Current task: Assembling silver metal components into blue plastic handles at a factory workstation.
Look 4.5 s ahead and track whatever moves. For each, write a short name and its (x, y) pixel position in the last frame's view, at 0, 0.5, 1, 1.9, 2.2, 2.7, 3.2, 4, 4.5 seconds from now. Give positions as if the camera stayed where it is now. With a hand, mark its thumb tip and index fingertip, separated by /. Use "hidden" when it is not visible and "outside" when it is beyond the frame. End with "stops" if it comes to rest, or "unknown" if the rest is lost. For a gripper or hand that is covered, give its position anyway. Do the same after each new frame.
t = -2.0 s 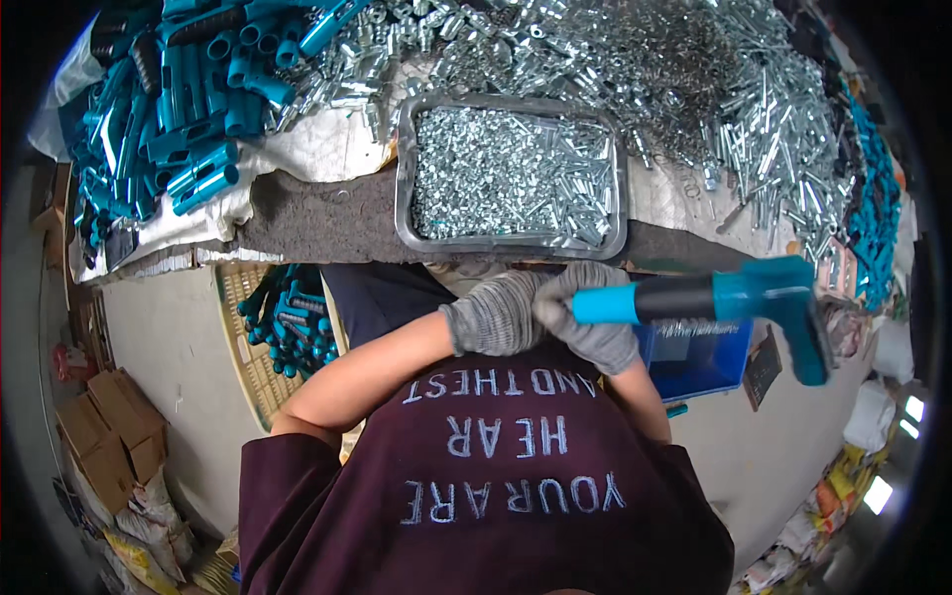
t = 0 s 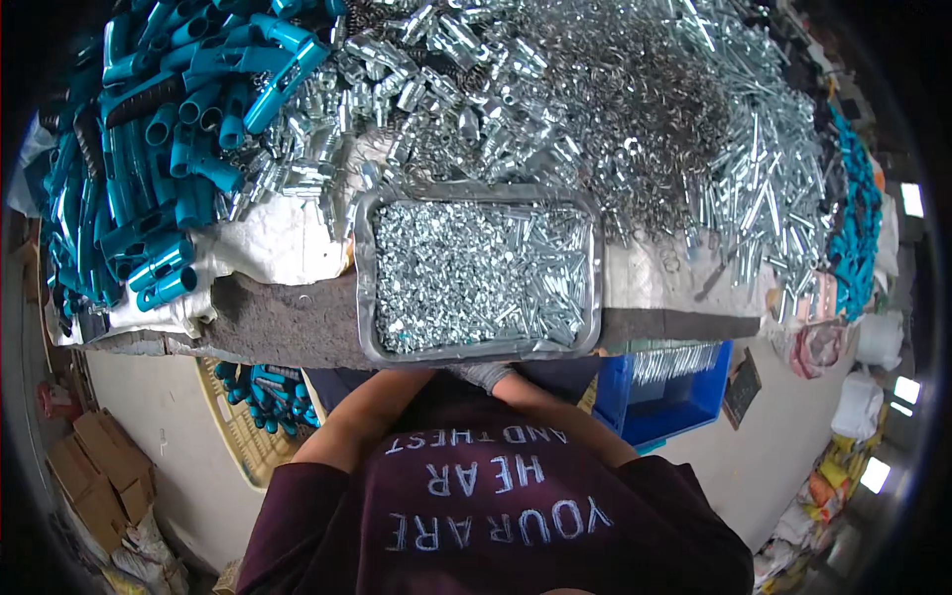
silver metal barrel tube: hidden hidden hidden hidden hidden hidden (612, 303) (559, 297) (526, 343)
short metal insert rod: hidden hidden hidden hidden hidden hidden (636, 292) (632, 298) (555, 341)
left hand: (449, 294)/(474, 282) (480, 307)/(502, 291) (427, 419)/(413, 397) (259, 361)/(249, 344) (213, 342)/(201, 332) (345, 358)/(328, 327) (607, 331)/(604, 276) (565, 322)/(558, 277) (534, 391)/(531, 355)
right hand: (447, 344)/(445, 324) (445, 347)/(451, 315) (477, 288)/(454, 284) (504, 390)/(494, 386) (723, 263)/(714, 264) (687, 202)/(708, 228) (661, 281)/(673, 261) (644, 323)/(652, 285) (561, 363)/(554, 325)

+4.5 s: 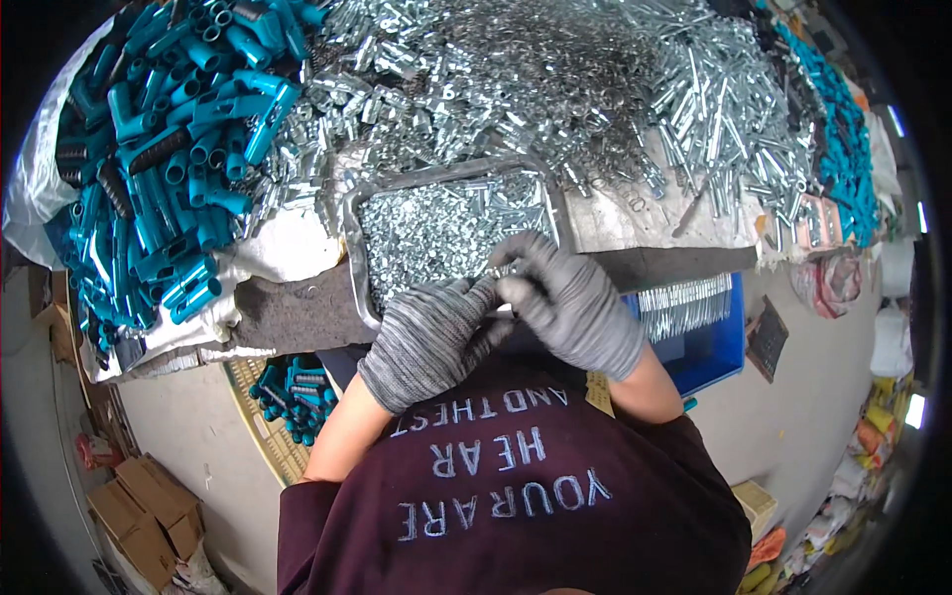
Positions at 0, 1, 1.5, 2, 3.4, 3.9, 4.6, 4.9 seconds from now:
silver metal barrel tube: (485, 283) (304, 253) (333, 260) (385, 315) (558, 344) (498, 287) (493, 274) (502, 261)
silver metal coupling sleeve: hidden hidden (355, 218) (424, 305) hidden (520, 275) (521, 251) (521, 240)
steel plunger with thin pin: hidden hidden hidden hidden hidden hidden (719, 310) (586, 236)
left hand: (505, 328)/(498, 298) (313, 263)/(314, 257) (334, 275)/(334, 260) (395, 336)/(387, 296) (545, 344)/(540, 321) (513, 307)/(491, 279) (515, 292)/(490, 277) (525, 285)/(506, 270)
right hand: (508, 287)/(504, 262) (329, 187)/(351, 157) (378, 219)/(364, 212) (495, 275)/(482, 257) (565, 340)/(544, 351) (647, 314)/(654, 312) (716, 317)/(708, 311) (590, 247)/(568, 236)

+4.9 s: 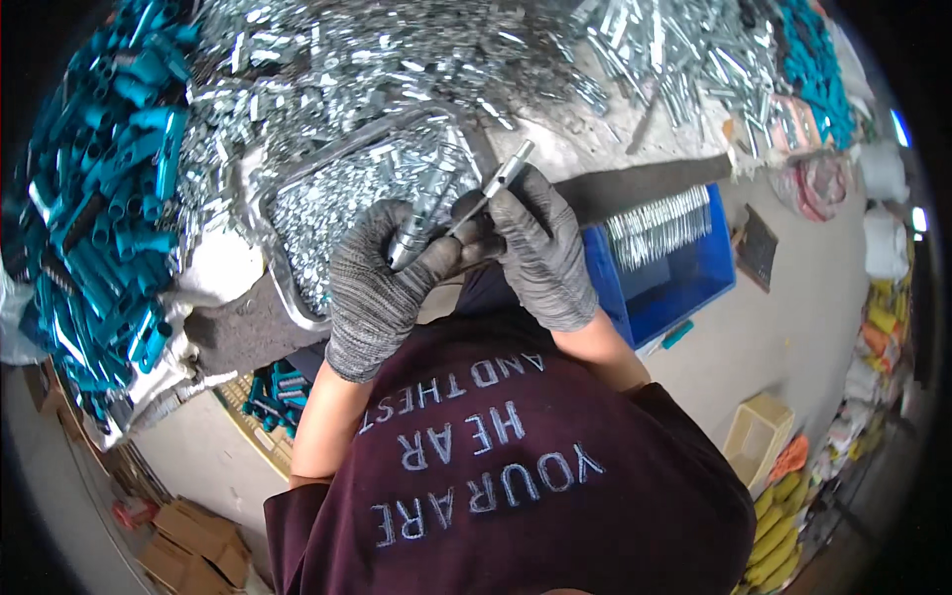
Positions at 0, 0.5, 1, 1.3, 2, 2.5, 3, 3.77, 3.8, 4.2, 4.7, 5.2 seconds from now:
silver metal barrel tube: (415, 228) (336, 257) (343, 275) (352, 266) (362, 259) (373, 247) (393, 238) (391, 254) (391, 253) (379, 262) (381, 262) hidden
silver metal coupling sleeve: (431, 198) (344, 220) (367, 249) (375, 238) (386, 229) hidden hidden hidden hidden hidden hidden hidden
steel plunger with thin pin: (504, 176) (411, 214) (447, 178) (405, 207) (400, 211) hidden hidden hidden hidden hidden hidden hidden
blue slotted plastic housing: (170, 153) (170, 153) (170, 153) (170, 153) (170, 153) (170, 153) (176, 141) (493, 185) (491, 186) (478, 190) (473, 186) (404, 252)
left hand: (447, 248)/(423, 236) (368, 266)/(339, 254) (346, 285)/(333, 267) (355, 282)/(337, 265) (366, 280)/(352, 258) (382, 247)/(374, 237) (400, 241)/(395, 240) (382, 275)/(374, 263) (378, 275)/(371, 263) (340, 264)/(361, 265) (333, 259)/(362, 259) (381, 262)/(394, 252)
right hand: (509, 188)/(486, 180) (422, 183)/(421, 188) (462, 138)/(454, 144) (409, 187)/(410, 185) (405, 192)/(381, 185) (394, 68)/(403, 36) (201, 124)/(175, 114) (523, 140)/(521, 141) (519, 141)/(518, 142) (499, 151)/(500, 145) (496, 145)/(498, 138) (421, 195)/(418, 216)

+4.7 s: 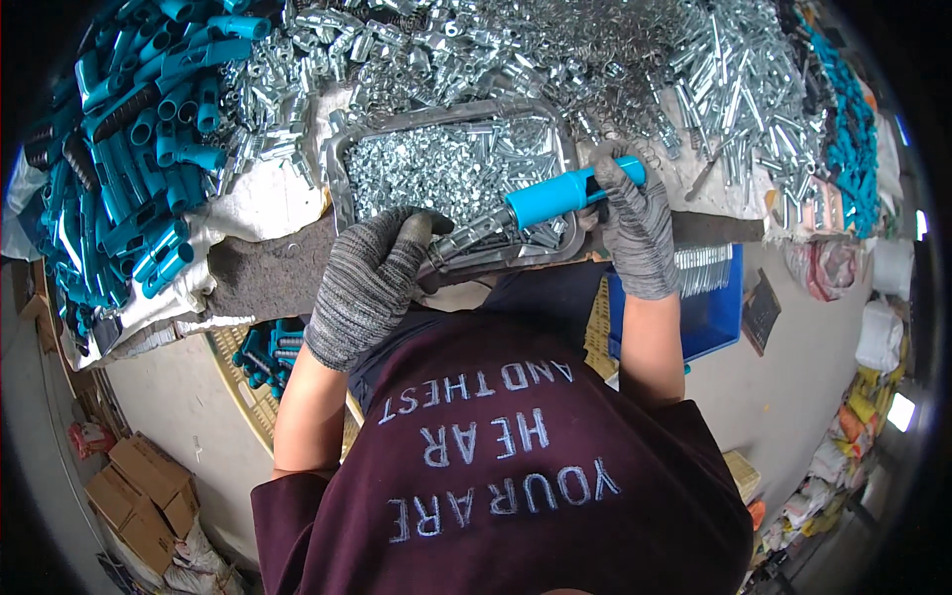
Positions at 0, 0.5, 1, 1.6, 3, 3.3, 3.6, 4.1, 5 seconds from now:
silver metal barrel tube: (466, 237) hidden hidden hidden (522, 292) (504, 291) (533, 281) (549, 289) (551, 290)
blue slotted plastic housing: (574, 190) (496, 233) (415, 181) (449, 178) (492, 191) (474, 191) (497, 185) (506, 187) (513, 185)
left hand: (421, 220)/(442, 229) (473, 236)/(477, 231) (419, 220)/(404, 192) (451, 221)/(432, 182) (443, 194)/(440, 178) (471, 193)/(458, 195) (458, 195)/(448, 189) (447, 192)/(442, 177) (475, 201)/(469, 190)
right hand: (603, 161)/(596, 154) (530, 183)/(508, 203) (542, 200)/(547, 172) (488, 201)/(487, 185) (526, 181)/(482, 197) (505, 191)/(470, 197) (503, 188)/(487, 173) (534, 169)/(470, 172) (544, 168)/(474, 166)

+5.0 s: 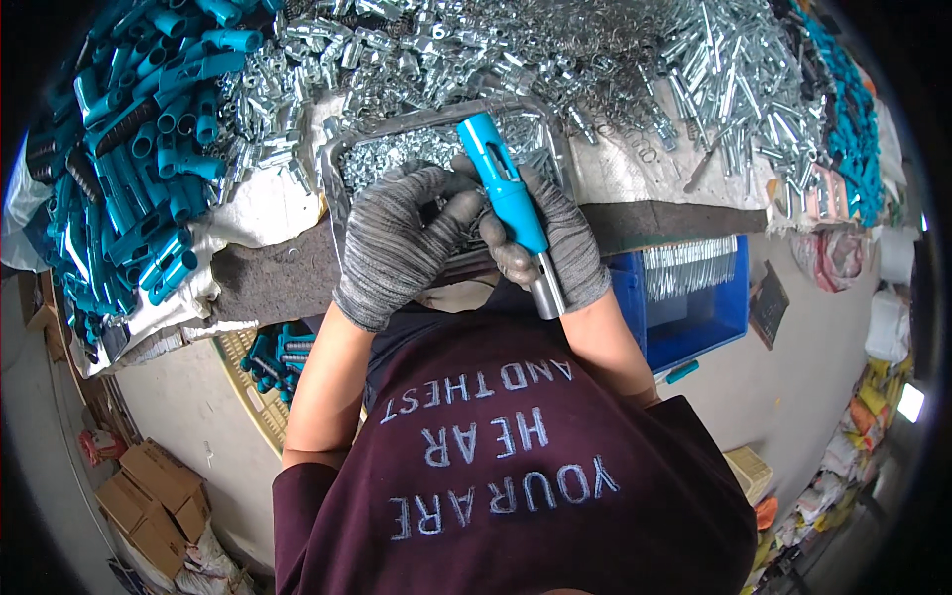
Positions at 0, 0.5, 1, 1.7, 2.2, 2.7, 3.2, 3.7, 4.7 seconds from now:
silver metal barrel tube: (546, 287) (534, 299) (520, 238) (601, 235) (601, 249) hidden hidden hidden hidden
blue slotted plastic housing: (503, 183) (492, 191) (548, 131) (633, 163) (623, 162) (490, 229) (467, 229) (482, 269) (537, 219)
black grip sleeve: hidden hidden hidden hidden (361, 59) (416, 151) (383, 199) (438, 222) (538, 160)
left hand: (466, 200)/(461, 190) (482, 203)/(468, 202) (522, 211)/(498, 192) (286, 34)/(267, 31) (304, 75)/(325, 66) (362, 167)/(385, 141) (343, 218)/(372, 180) (406, 215)/(418, 167) (516, 121)/(503, 86)
right hand: (534, 164)/(465, 166) (534, 169)/(445, 180) (572, 133)/(512, 134) (651, 165)/(618, 155) (641, 166)/(595, 156) (518, 250)/(481, 234) (481, 263)/(477, 235) (480, 259)/(472, 265) (543, 171)/(516, 150)

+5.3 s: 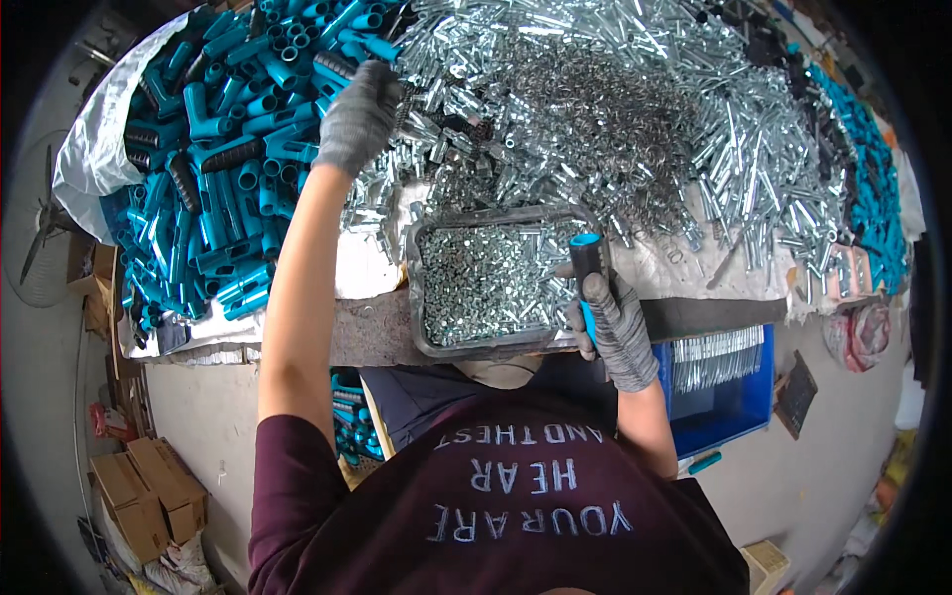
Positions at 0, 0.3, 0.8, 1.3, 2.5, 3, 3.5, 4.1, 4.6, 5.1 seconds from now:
silver metal barrel tube: hidden hidden hidden hidden (563, 409) hidden hidden hidden hidden (568, 333)
blue slotted plastic housing: (591, 308) (550, 300) (548, 293) (548, 286) (545, 352) (591, 320) (560, 323) (568, 327) (535, 350) (620, 289)
black grip sleeve: (588, 265) (539, 288) (540, 279) (539, 269) (530, 310) (582, 276) (544, 283) (555, 287) (533, 304) (662, 259)
blue pistol handle with black grip: (339, 71) (339, 71) (357, 76) (457, 160) (478, 165) (367, 260) (356, 272) (359, 277) (269, 318) (566, 285)
left hand: (406, 92)/(401, 82) (488, 244)/(498, 229) (340, 85)/(359, 54) (430, 163)/(422, 127) (325, 153)/(465, 101) (494, 122)/(539, 123) (508, 142)/(549, 123) (529, 177)/(532, 127) (537, 221)/(489, 137) (393, 230)/(368, 237)
right hand: (593, 274)/(565, 274) (531, 313)/(533, 292) (524, 296)/(536, 283) (522, 287)/(534, 267) (575, 295)/(495, 344) (615, 285)/(558, 319) (579, 299)/(543, 302) (570, 302)/(534, 308) (533, 374)/(524, 378) (605, 283)/(577, 272)

